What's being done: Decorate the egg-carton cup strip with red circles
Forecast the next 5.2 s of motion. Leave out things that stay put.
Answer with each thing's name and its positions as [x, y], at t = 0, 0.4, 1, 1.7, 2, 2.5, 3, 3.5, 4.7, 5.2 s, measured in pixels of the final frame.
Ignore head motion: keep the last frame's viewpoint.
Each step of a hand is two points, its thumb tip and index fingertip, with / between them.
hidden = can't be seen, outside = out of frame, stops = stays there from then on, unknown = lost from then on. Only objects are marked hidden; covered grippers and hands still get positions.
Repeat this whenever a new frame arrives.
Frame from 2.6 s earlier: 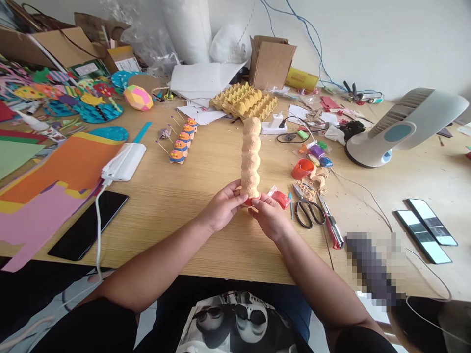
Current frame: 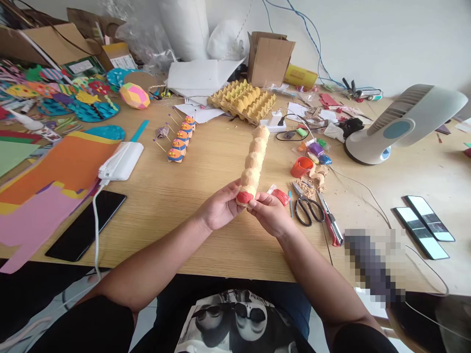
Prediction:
beige egg-carton cup strip with red end: [253, 166] [256, 163] [251, 162] [249, 160] [252, 158] [251, 155] [250, 156] [249, 155] [250, 160] [249, 162]
left hand: [241, 187]/[250, 180] [242, 187]/[250, 180] [243, 189]/[247, 178] [245, 190]/[245, 179] [245, 191]/[245, 177] [247, 191]/[243, 177] [249, 192]/[243, 177] [249, 194]/[245, 181] [245, 192]/[246, 180] [243, 189]/[248, 179]
right hand: [250, 202]/[251, 202] [249, 204]/[248, 202] [254, 196]/[253, 199] [255, 195]/[252, 197] [254, 196]/[251, 198] [251, 195]/[249, 199] [251, 195]/[249, 199] [248, 199]/[250, 202] [257, 195]/[255, 198] [258, 194]/[253, 197]

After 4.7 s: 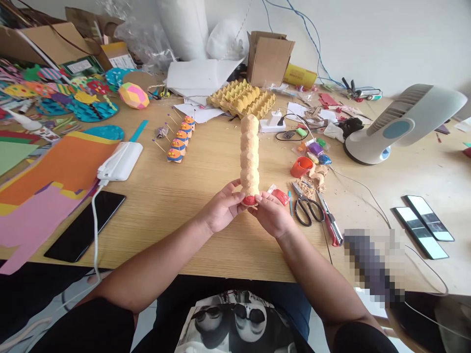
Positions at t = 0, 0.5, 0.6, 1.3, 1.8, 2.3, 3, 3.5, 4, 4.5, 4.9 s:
beige egg-carton cup strip with red end: [249, 160] [248, 162] [248, 162] [246, 164] [244, 162] [242, 158] [242, 157] [237, 155] [245, 162] stops
left hand: [245, 192]/[246, 180] [243, 189]/[247, 179] [243, 189]/[247, 180] [242, 187]/[245, 182] [240, 185]/[243, 179] [240, 185]/[244, 176] [240, 186]/[242, 175] [235, 181]/[237, 174] [241, 187]/[245, 177] stops

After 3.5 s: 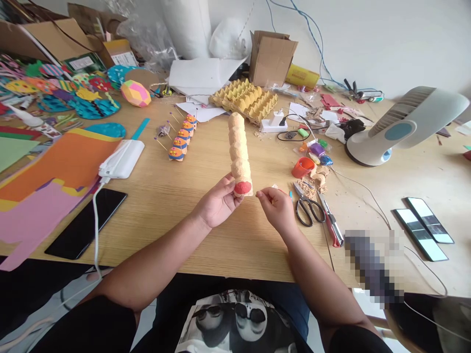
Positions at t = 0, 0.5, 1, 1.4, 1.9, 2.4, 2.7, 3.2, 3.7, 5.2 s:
beige egg-carton cup strip with red end: [239, 154] [248, 161] [251, 162] [250, 163] [250, 167] [248, 166] [249, 164] [249, 164] [251, 156] [253, 163]
left hand: [238, 181]/[239, 173] [243, 186]/[247, 177] [245, 188]/[247, 178] [245, 188]/[248, 179] [242, 185]/[246, 179] [243, 186]/[245, 179] [244, 185]/[244, 175] [247, 191]/[244, 175] stops

